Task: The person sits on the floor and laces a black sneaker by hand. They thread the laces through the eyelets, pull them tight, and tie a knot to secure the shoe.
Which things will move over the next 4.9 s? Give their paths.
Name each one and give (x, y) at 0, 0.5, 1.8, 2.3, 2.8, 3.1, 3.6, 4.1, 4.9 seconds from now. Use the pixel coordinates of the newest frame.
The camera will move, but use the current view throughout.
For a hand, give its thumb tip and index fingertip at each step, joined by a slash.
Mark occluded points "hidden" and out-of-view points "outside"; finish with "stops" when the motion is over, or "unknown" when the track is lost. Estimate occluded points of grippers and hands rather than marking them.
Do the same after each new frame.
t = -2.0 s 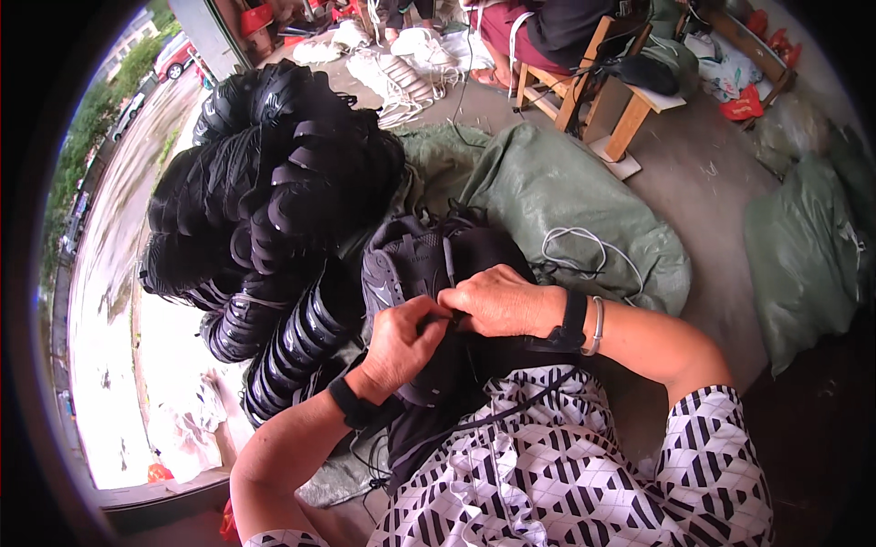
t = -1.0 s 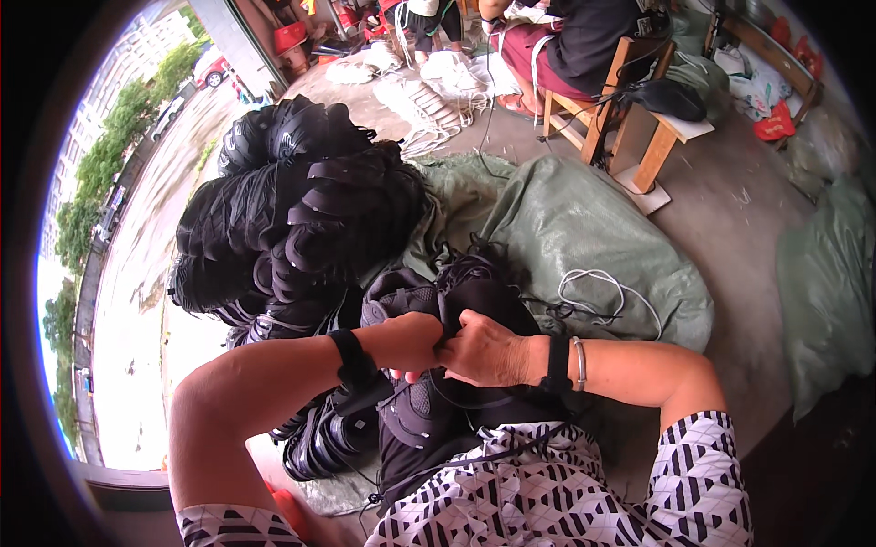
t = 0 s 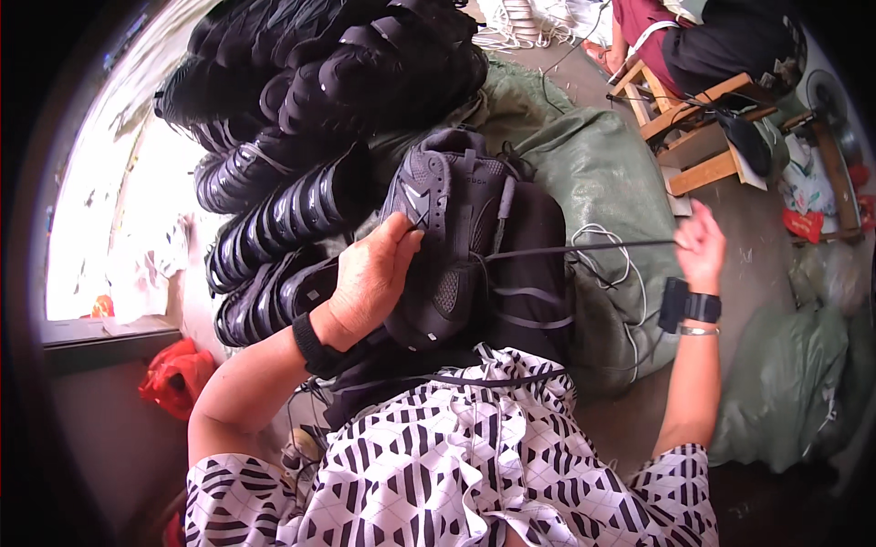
black sneaker upper: (445, 239) (438, 238) (453, 213) (453, 244) (460, 252) (488, 235) (463, 276) (463, 276) (442, 248)
black shoelace: (561, 249) (491, 260) (406, 236) (426, 243) (418, 249) (494, 167) (476, 162) (491, 177) (508, 198)
left hand: (417, 236)/(410, 234) (420, 263)/(419, 271) (418, 266)/(401, 260) (429, 274)/(419, 239) (414, 269)/(405, 255) (446, 237)/(447, 211) (461, 165)/(478, 175) (471, 163)/(487, 154) (472, 267)/(449, 179)
right hand: (697, 204)/(689, 200) (482, 302)/(479, 312) (418, 267)/(432, 276) (441, 266)/(444, 263) (444, 256)/(448, 247) (522, 154)/(539, 145) (488, 131)/(467, 148) (491, 138)/(451, 153) (516, 128)/(496, 140)

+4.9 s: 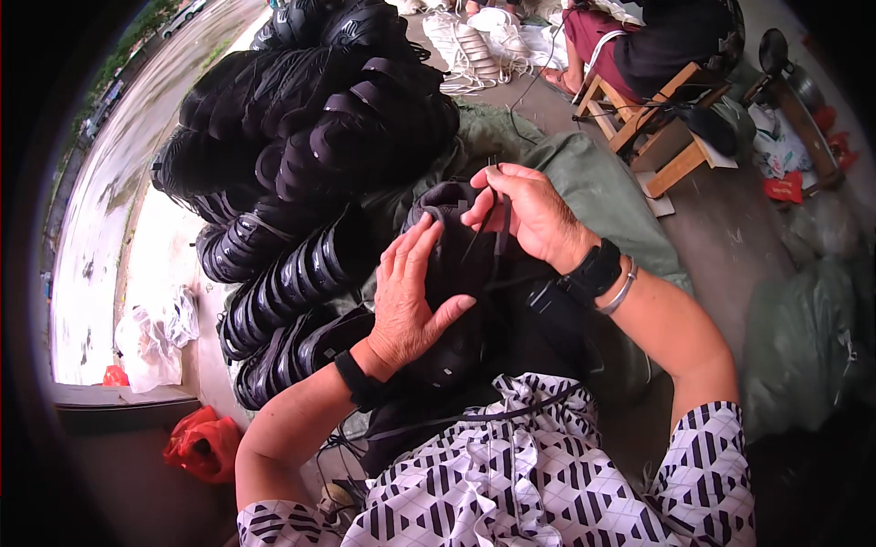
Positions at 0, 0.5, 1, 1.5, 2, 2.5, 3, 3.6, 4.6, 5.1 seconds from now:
black shoelace: (495, 232) (541, 227) (591, 222) (526, 269) (501, 255) (514, 206) (488, 264) (493, 284) stops
left hand: (474, 298)/(442, 224) (417, 303)/(450, 238) (542, 249)/(548, 267) (473, 301)/(506, 286) (456, 352)/(482, 305) (458, 369)/(475, 345) (443, 321)/(429, 313) (419, 322)/(438, 308) (438, 313)/(441, 299) (440, 317)/(454, 304)

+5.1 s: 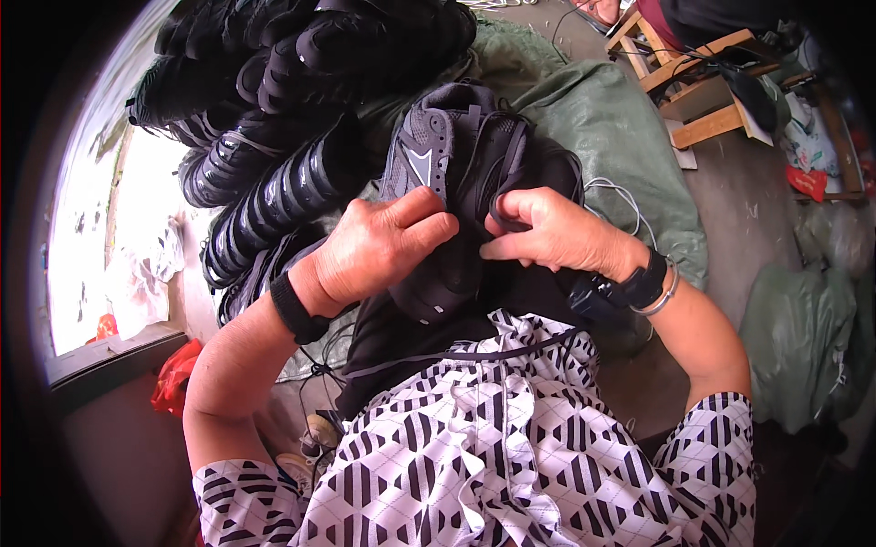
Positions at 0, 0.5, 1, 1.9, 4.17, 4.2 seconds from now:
black sneaker upper: (449, 200) (449, 199) (449, 200) (442, 201) (440, 183) (441, 180)
black shoelace: (493, 205) (495, 206) (502, 209) (480, 178) (639, 36) (649, 29)
left hand: (428, 239)/(446, 225) (435, 229)/(422, 225) (439, 239)/(424, 232) (431, 227)/(445, 223) (431, 217)/(424, 206) (429, 216)/(424, 207)
right hand: (486, 249)/(492, 233) (494, 227)/(508, 217) (500, 230)/(516, 248) (484, 180)/(493, 162) unknown

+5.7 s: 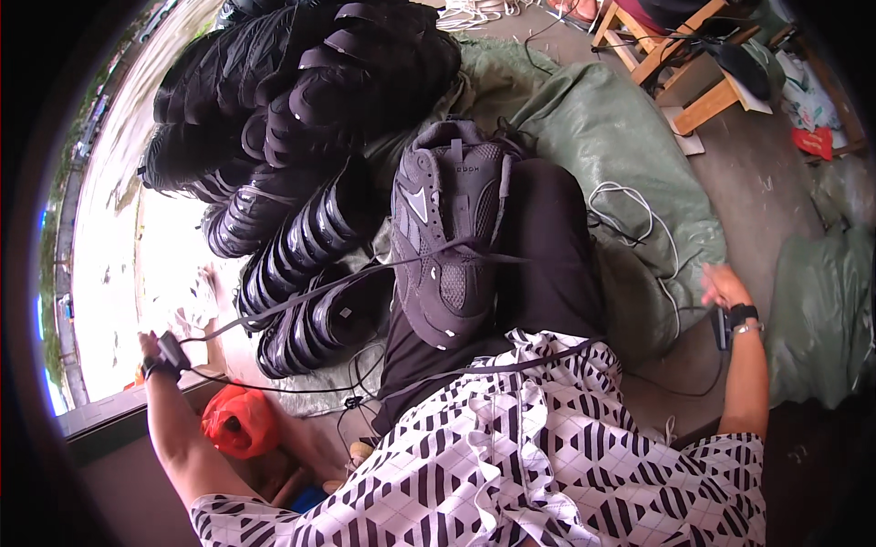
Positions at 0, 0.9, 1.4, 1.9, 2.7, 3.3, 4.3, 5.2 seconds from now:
black shoelace: (438, 252) (468, 253) (464, 251) (464, 248) (446, 255) (458, 248) (461, 253) (449, 253)
left hand: (146, 322)/(157, 320) (395, 231)/(409, 235) (425, 249)/(427, 260) (429, 239)/(424, 247) (423, 254)/(407, 236) (469, 224)/(465, 212) (482, 220)/(494, 190) (445, 166)/(440, 170)
right hand: (702, 259)/(704, 275) (514, 241)/(513, 246) (508, 240)/(510, 235) (514, 245)/(502, 232) (503, 256)/(495, 234) (510, 248)/(511, 243) (514, 248)/(509, 236) (522, 254)/(511, 236)

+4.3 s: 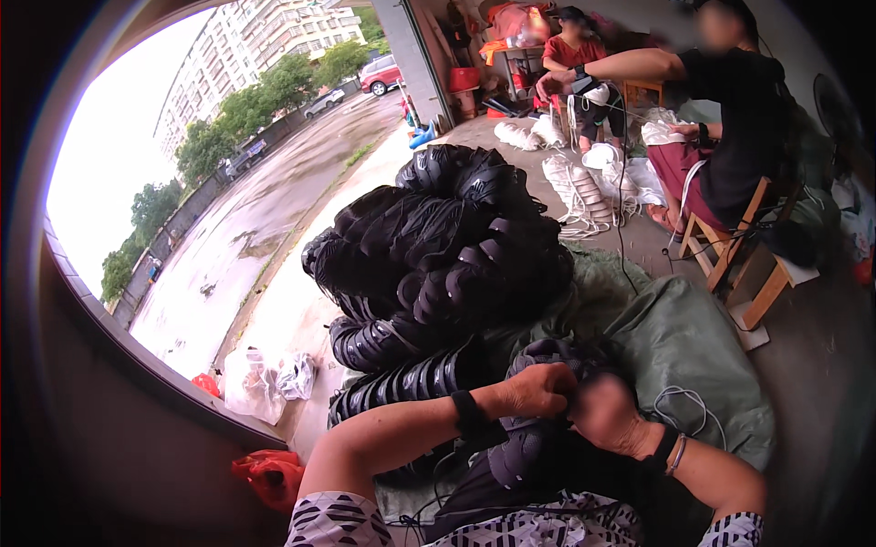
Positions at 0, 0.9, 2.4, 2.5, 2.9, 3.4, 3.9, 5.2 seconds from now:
black shoelace: (541, 424) (533, 420) (527, 405) (527, 406) (537, 408) (549, 410) (552, 414) (545, 408)
left hand: (560, 404)/(572, 386) (545, 365)/(541, 366) (461, 371)/(470, 361) (464, 373)/(472, 368) (484, 421)/(492, 423) (515, 402)/(524, 395) (518, 432)/(532, 415) (513, 416)/(501, 403)
right hand: (578, 428)/(575, 418) (581, 431)/(576, 418) (619, 397)/(617, 402) (609, 404)/(607, 409) (601, 418)/(599, 424) (582, 405)/(582, 407) (585, 397)/(581, 404) (595, 400)/(599, 409)

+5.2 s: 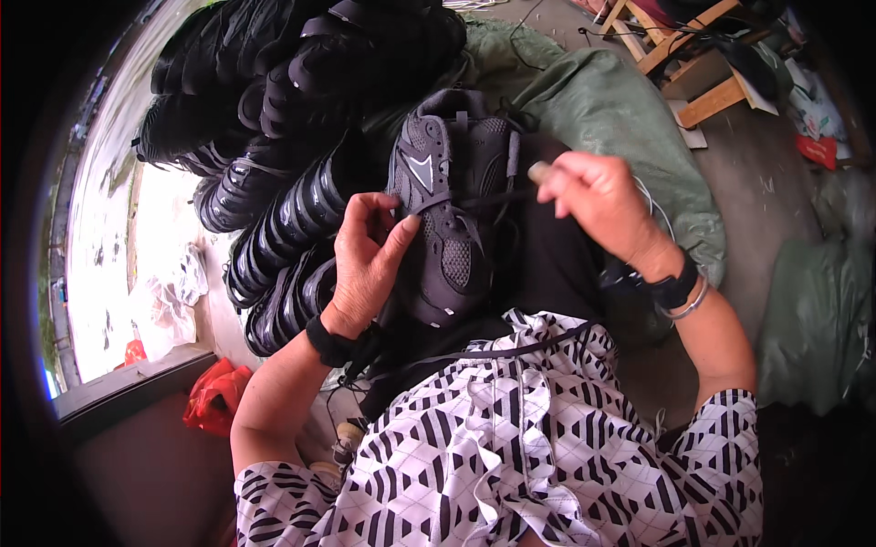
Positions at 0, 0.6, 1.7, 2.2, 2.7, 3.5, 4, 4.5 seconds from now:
black shoelace: (463, 201) (464, 218) (458, 212) (450, 198) (466, 188) (472, 189) (499, 237) (476, 217)
left hand: (418, 222)/(395, 206) (374, 174)/(378, 169) (347, 148)/(355, 148) (289, 145)/(300, 143) (440, 224)/(451, 203) (432, 223)/(434, 213) (453, 208)/(449, 187) (329, 209)/(342, 211)
right hand: (540, 182)/(547, 194) (522, 235)/(537, 230) (546, 223)/(535, 214) (547, 153)/(530, 157) (502, 150)/(506, 174) (503, 164)/(513, 180) (581, 301)/(579, 310) (619, 199)/(609, 213)

